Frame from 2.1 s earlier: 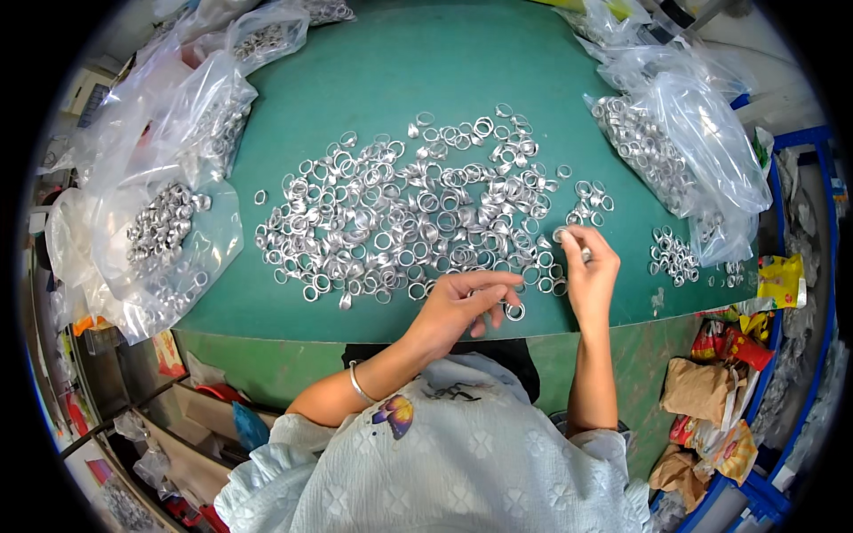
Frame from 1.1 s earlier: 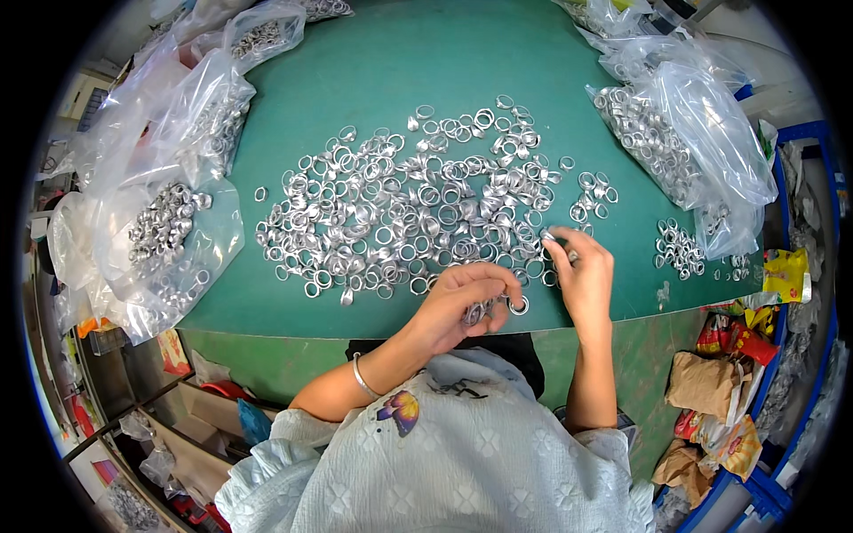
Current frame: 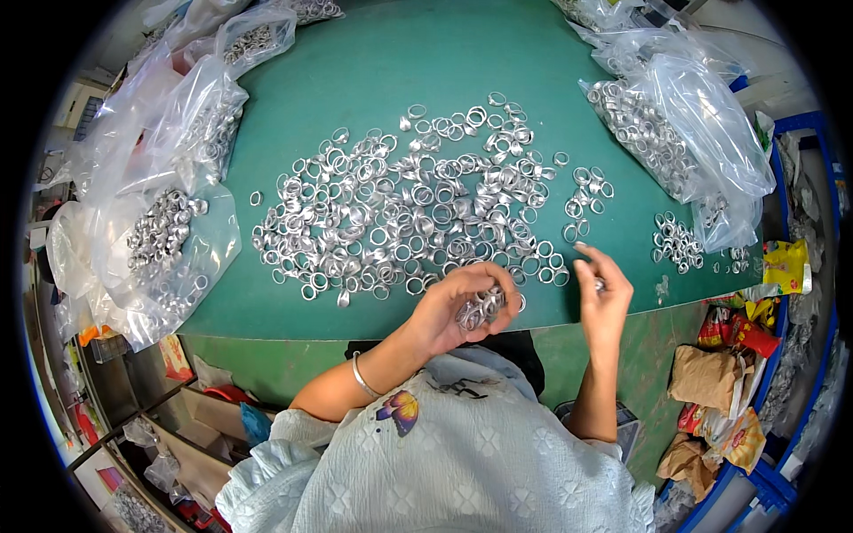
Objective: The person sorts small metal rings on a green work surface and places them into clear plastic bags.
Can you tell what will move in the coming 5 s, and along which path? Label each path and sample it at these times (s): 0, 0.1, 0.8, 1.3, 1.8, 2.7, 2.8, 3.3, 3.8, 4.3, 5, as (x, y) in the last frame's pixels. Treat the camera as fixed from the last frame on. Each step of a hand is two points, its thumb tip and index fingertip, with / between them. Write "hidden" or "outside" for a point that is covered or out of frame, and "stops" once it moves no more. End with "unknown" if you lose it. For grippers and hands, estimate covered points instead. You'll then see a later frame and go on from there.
handful of silver rings: (480, 309) (483, 313) (488, 312) (510, 278) (491, 279) (501, 276) (503, 277) (516, 266) (507, 271) (517, 252) (525, 236)
small bunch of silver rings: (598, 284) (576, 275) (600, 251) (585, 284) (628, 263) hidden hidden hidden (630, 219) (604, 230) (585, 254)
left hand: (490, 274)/(507, 288) (501, 276)/(510, 291) (505, 284)/(525, 285) (544, 283)/(550, 257) (517, 269)/(530, 256) (528, 268)/(539, 259) (529, 269)/(540, 260) (547, 262)/(553, 235) (534, 268)/(545, 251) (546, 249)/(550, 218) (549, 236)/(550, 230)
right hand: (581, 258)/(583, 245) (557, 259)/(566, 242) (587, 233)/(597, 227) (567, 271)/(567, 268) (613, 240)/(619, 229) (641, 223)/(647, 221) (599, 217)/(604, 210) (573, 256)/(570, 251) (608, 198)/(608, 193) (590, 220)/(580, 218) (565, 238)/(567, 234)

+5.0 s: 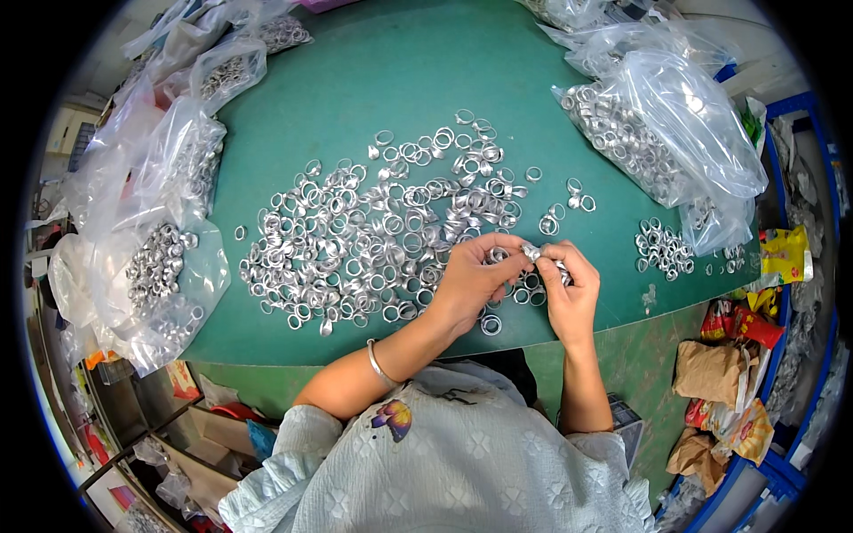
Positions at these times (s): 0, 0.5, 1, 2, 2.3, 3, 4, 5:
handful of silver rings: (498, 257) (501, 269) (503, 262) (477, 247) (503, 267) (488, 261) (468, 290) (477, 321)
small bunch of silver rings: (561, 273) (555, 284) (562, 284) (575, 277) (550, 281) (594, 199) hidden (550, 340)
left hand: (523, 257)/(525, 249) (513, 284)/(531, 230) (527, 270)/(537, 245) (487, 253)/(500, 229) (536, 281)/(538, 253) (514, 258)/(526, 248) (486, 255)/(498, 231) (502, 334)/(515, 308)
right hand: (539, 258)/(541, 253) (526, 293)/(521, 259) (532, 276)/(536, 262) (551, 263)/(551, 261) (526, 279)/(517, 278) (579, 197)/(583, 196) (589, 252)/(572, 251) (526, 322)/(531, 311)

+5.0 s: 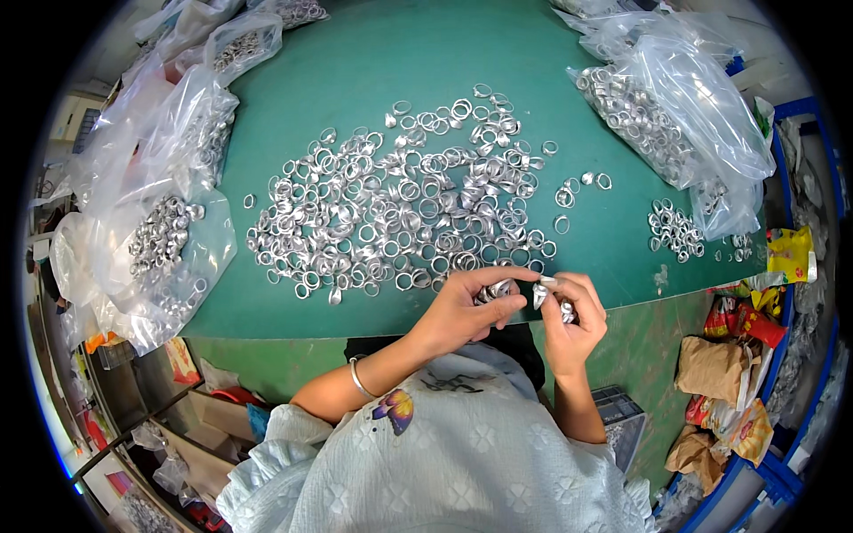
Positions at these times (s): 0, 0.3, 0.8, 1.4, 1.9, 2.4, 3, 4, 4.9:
handful of silver rings: (493, 290) (494, 288) (441, 303) (465, 284) (439, 259) (443, 276) (458, 275) (456, 262) (463, 264)
small bunch of silver rings: (566, 312) (558, 311) (539, 319) (554, 292) (558, 270) (538, 294) (536, 285) (524, 274) (508, 285)
left hand: (518, 304)/(532, 278) (515, 294)/(524, 293) (444, 254)/(471, 266) (494, 287)/(503, 276) (469, 251)/(476, 243) (474, 275)/(480, 255) (491, 280)/(498, 265) (482, 268)/(485, 246) (487, 258)/(493, 225)
right hand: (542, 293)/(548, 282) (540, 287)/(546, 273) (513, 312)/(525, 288) (534, 278)/(529, 279) (535, 251)/(543, 240) (511, 282)/(515, 278) (512, 277)/(509, 270) (503, 262)/(509, 245) (503, 246)/(495, 251)

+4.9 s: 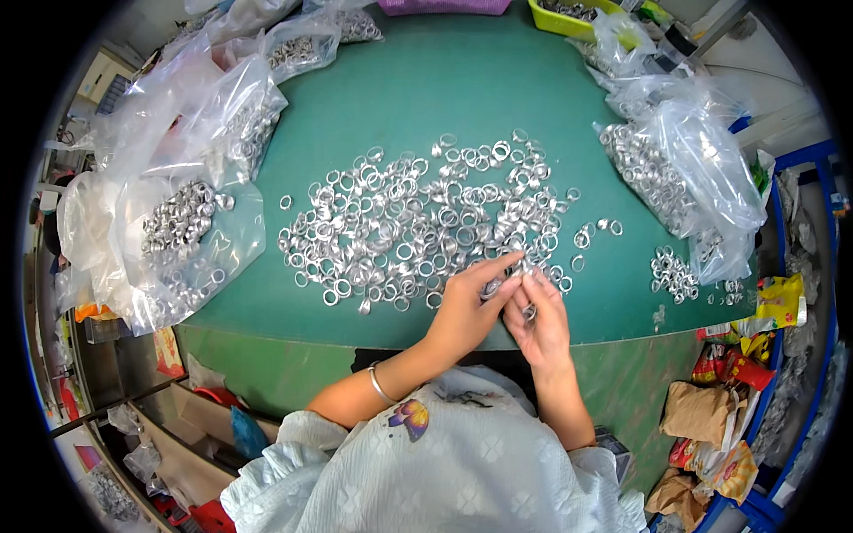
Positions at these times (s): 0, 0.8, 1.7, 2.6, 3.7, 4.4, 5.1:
handful of silver rings: (492, 288) (474, 259) hidden (241, 132) (243, 129) hidden hidden
small bunch of silver rings: (529, 310) (557, 268) (541, 256) (523, 247) (522, 241) stops
left hand: (514, 284)/(522, 255) (476, 219)/(501, 229) (208, 82)/(227, 90) (235, 109)/(242, 110) (230, 114)/(242, 106) (264, 147)/(263, 126) (259, 124)/(244, 119)
right hand: (528, 275)/(521, 279) (580, 229)/(556, 238) (549, 220)/(547, 259) (523, 215)/(508, 232) (522, 212)/(510, 227) (523, 212)/(514, 231) (521, 210)/(516, 231)

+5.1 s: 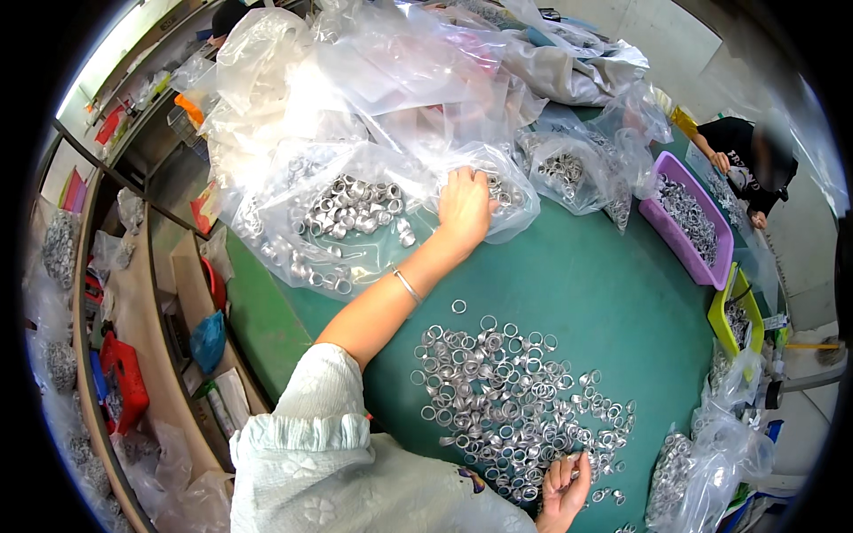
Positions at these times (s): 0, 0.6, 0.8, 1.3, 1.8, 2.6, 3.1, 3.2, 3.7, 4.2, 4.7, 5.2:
small bunch of silver rings: (573, 472) (574, 471) (574, 471) (575, 470) (575, 470) (572, 473) (544, 450) (540, 451) (552, 444) (748, 383) hidden hidden
silver ring: hidden (482, 191) (489, 195) (509, 205) (501, 232) (519, 252) (555, 334) (553, 344) (547, 281) hidden hidden hidden
silver ring: hidden hidden hidden hidden hidden (487, 313) (532, 401) (525, 408) (539, 409) hidden hidden hidden
left hand: (491, 199)/(484, 180) (479, 190)/(482, 183) (481, 193)/(486, 185) (496, 210)/(503, 198) (505, 239)/(519, 216) (523, 259)/(526, 248) (563, 334)/(563, 334) (560, 347)/(562, 344) (553, 281)/(561, 283) (472, 167)/(472, 162) (535, 321)/(557, 310) (507, 420)/(527, 419)
right hand: (588, 453)/(574, 466) (589, 452)/(577, 466) (589, 452)/(576, 465) (589, 452)/(575, 463) (589, 451)/(576, 465) (589, 451)/(574, 464) (512, 427)/(534, 409) (506, 426)/(530, 410) (538, 421)/(542, 414) (769, 372)/(759, 371) (629, 457)/(639, 441) (576, 498)/(586, 493)

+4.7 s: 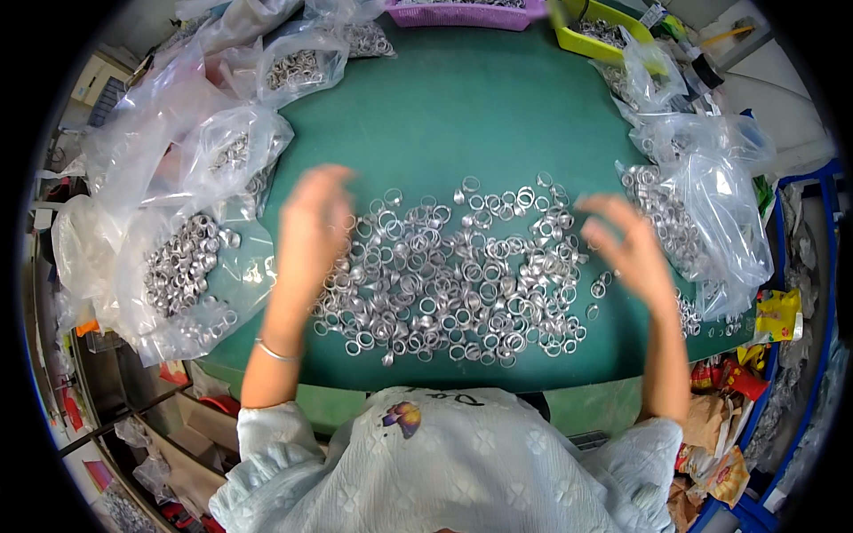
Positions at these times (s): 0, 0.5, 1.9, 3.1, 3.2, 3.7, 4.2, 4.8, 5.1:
pile of silver rings: (446, 280) (447, 283) (440, 262) (440, 262) (440, 262) (440, 262) (440, 262) (440, 271) (444, 274)
silver ring: hidden hidden (538, 367) (624, 353) (628, 357) (607, 374) hidden hidden hidden
silver ring: hidden hidden hidden (608, 332) (611, 339) (586, 354) hidden hidden hidden
left hand: (344, 199)/(350, 172) (426, 297)/(443, 280) (533, 384)/(535, 357) (562, 339)/(576, 325) (575, 342)/(589, 325) (581, 368)/(595, 346) (529, 319)/(549, 310) (523, 280)/(541, 257) (492, 281)/(509, 263)
right hand: (588, 232)/(585, 208) (581, 312)/(586, 300) (557, 338)/(572, 314) (605, 338)/(608, 335) (613, 345)/(610, 339) (583, 362)/(585, 358) (640, 329)/(624, 321) (602, 272)/(603, 262) (575, 267)/(582, 262)

